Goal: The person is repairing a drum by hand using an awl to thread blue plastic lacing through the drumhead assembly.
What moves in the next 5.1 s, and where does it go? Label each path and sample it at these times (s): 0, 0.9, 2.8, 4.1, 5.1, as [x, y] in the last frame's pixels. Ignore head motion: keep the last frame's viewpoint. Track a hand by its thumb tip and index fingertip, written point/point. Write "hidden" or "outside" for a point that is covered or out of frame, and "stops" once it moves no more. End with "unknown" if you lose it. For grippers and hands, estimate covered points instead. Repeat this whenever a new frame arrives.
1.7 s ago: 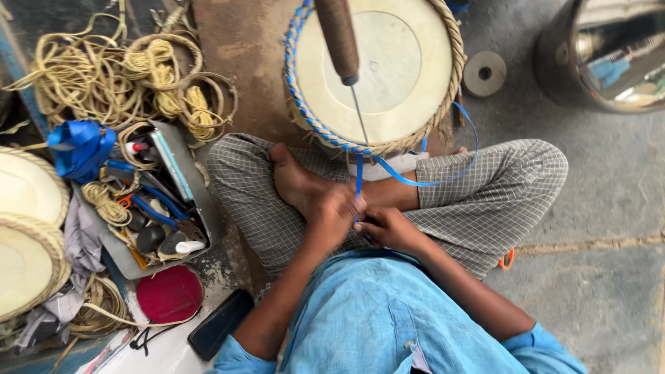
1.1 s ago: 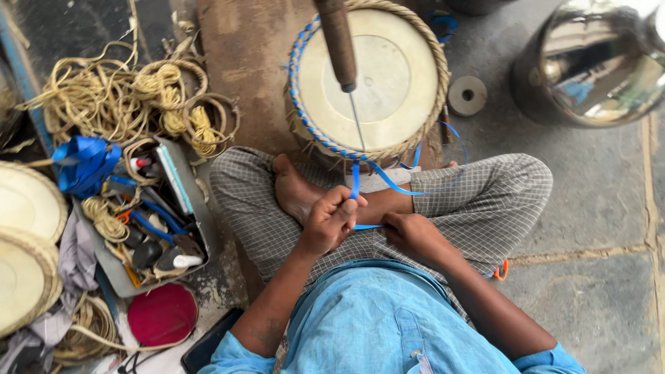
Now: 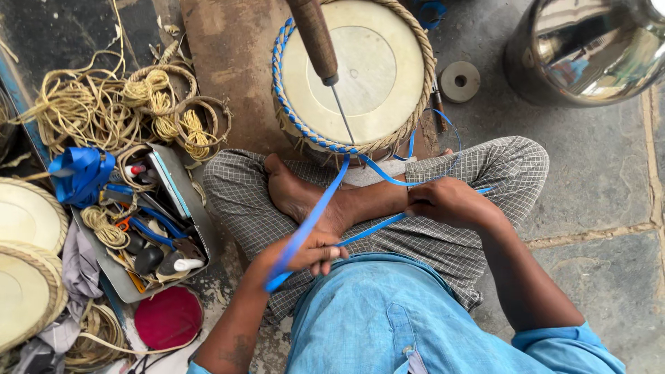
wooden-handled awl: [327, 73] [327, 73] [426, 218] [412, 207] [412, 207]
blue plastic lacing: [312, 223] [336, 237] hidden [337, 203] [365, 99]
left hand: [342, 251]/[351, 251] [364, 203]/[371, 202] unknown
right hand: [405, 212]/[408, 207] [378, 191]/[379, 183] [401, 233]/[386, 212] [333, 226]/[322, 236] [395, 15]/outside

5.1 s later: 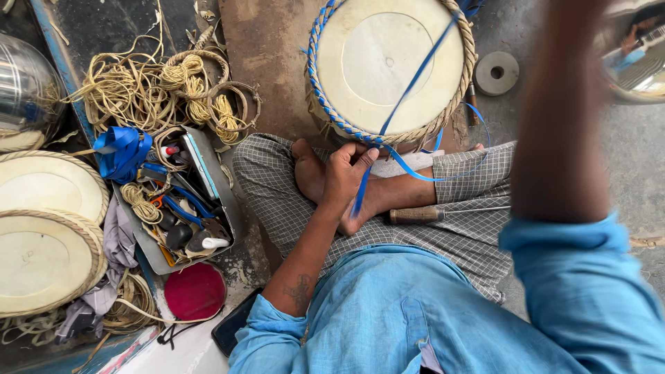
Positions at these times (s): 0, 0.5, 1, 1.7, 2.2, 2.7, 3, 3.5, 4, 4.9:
wooden-handled awl: [434, 214] [434, 214] [434, 214] [434, 214] [434, 214] [434, 214] [434, 216] [434, 219] [498, 108] [414, 23]
blue plastic lacing: [400, 104] [412, 88] [416, 88] [446, 145] [457, 178] [431, 150] [419, 105] stops
drum with braided rim: [390, 62] [390, 62] [390, 62] [390, 74] [394, 68] [387, 67] [401, 91] [389, 81] [385, 80] [379, 69]
left hand: [377, 150]/[375, 155] [382, 148]/[371, 152] [381, 151]/[369, 152] [379, 153]/[369, 143] [403, 145]/[392, 137] [396, 150]/[380, 137] [376, 175]/[376, 156] [381, 169]/[381, 143] [395, 139]/[382, 118] [378, 112]/[370, 108]
right hand: [444, 20]/[455, 3] [430, 96]/[463, 58] [461, 51]/[456, 53] [386, 122]/[385, 115] [400, 143]/[398, 129] [406, 106]/[400, 105] outside [415, 231]/[409, 212] [485, 151]/[482, 96] outside

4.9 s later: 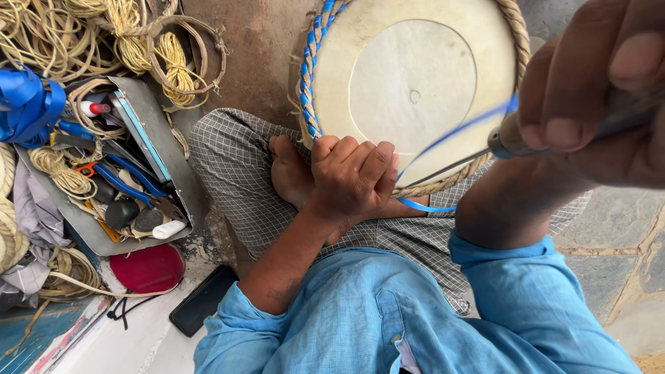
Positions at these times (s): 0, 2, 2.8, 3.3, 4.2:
wooden-handled awl: [514, 140] [443, 158] stops
blue plastic lacing: [447, 135] [447, 135] [390, 226] [335, 250] [324, 246]
drum with braided rim: [415, 96] [434, 180] stops
right hand: [655, 124]/[580, 106] [481, 164]/[514, 136] [474, 240]/[469, 233] [383, 274]/[390, 260] [402, 242]/[407, 236]

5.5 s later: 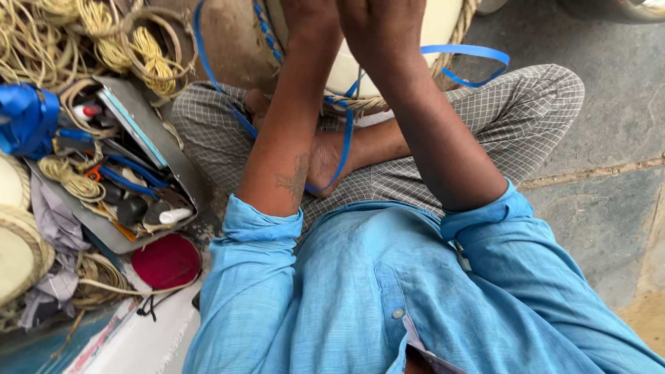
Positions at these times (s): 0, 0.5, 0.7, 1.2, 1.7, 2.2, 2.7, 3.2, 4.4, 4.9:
wooden-handled awl: hidden hidden [473, 104] [415, 163] stops
blue plastic lacing: hidden hidden hidden [335, 151] [338, 152] [339, 153] [336, 148] [314, 173] [291, 144] [298, 163]

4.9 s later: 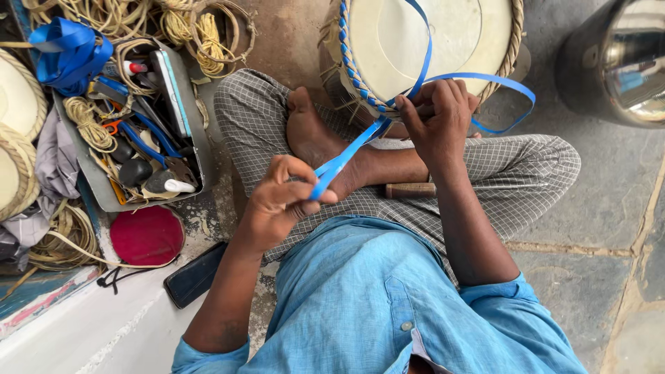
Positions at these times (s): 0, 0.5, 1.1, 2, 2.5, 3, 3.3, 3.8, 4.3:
blue plastic lacing: [343, 159] [438, 91] [468, 66] [523, 68] [510, 109] [520, 110] [527, 45] [469, 67] [469, 67]
drum with braided rim: [430, 28] [430, 28] [430, 28] [433, 31] [432, 37] [425, 31] [416, 27] [427, 35] [428, 33]
left hand: [317, 214]/[323, 203] [352, 154]/[361, 172] [390, 122]/[374, 125] [401, 130]/[387, 102] [413, 133]/[398, 106] [406, 109]/[401, 104] [413, 122]/[401, 106] [405, 137]/[405, 113] [407, 134]/[406, 110]
right hand: [398, 102]/[421, 105] [454, 76]/[466, 84] [554, 26]/[527, 20] [457, 108]/[464, 105] [415, 108]/[422, 105] [416, 92]/[426, 92] [436, 71]/[444, 70] [465, 191]/[472, 190] [457, 183]/[466, 188]

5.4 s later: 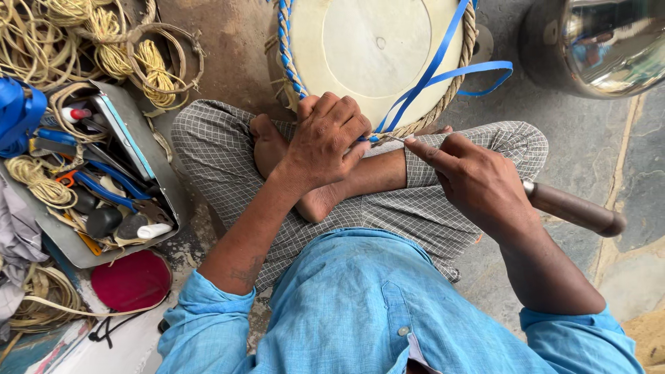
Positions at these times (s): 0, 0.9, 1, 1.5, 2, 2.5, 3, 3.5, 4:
wooden-handled awl: [535, 192] [476, 201] [475, 210] [457, 214] [399, 226] [414, 244] stops
blue plastic lacing: [431, 71] [431, 71] [431, 71] [431, 71] [431, 71] [439, 47] [487, 147] [484, 102] [350, 194]
drum with braided rim: [378, 43] [371, 44] [372, 42] [392, 53] [399, 56] [402, 75] stops
left hand: [368, 148]/[367, 132] [372, 148]/[366, 131] [374, 147]/[365, 131] [380, 144]/[372, 131] [375, 151]/[370, 134] [411, 51]/[410, 42] [421, 108]/[458, 88] [408, 142]/[389, 124] [404, 195]/[407, 180]
right hand: [433, 167]/[408, 141] [418, 173]/[394, 145] [416, 171]/[394, 144] [396, 153]/[398, 135] [377, 215]/[380, 221] [389, 218]/[400, 189] [493, 175]/[524, 147] [471, 195]/[460, 185] [397, 207]/[389, 202]

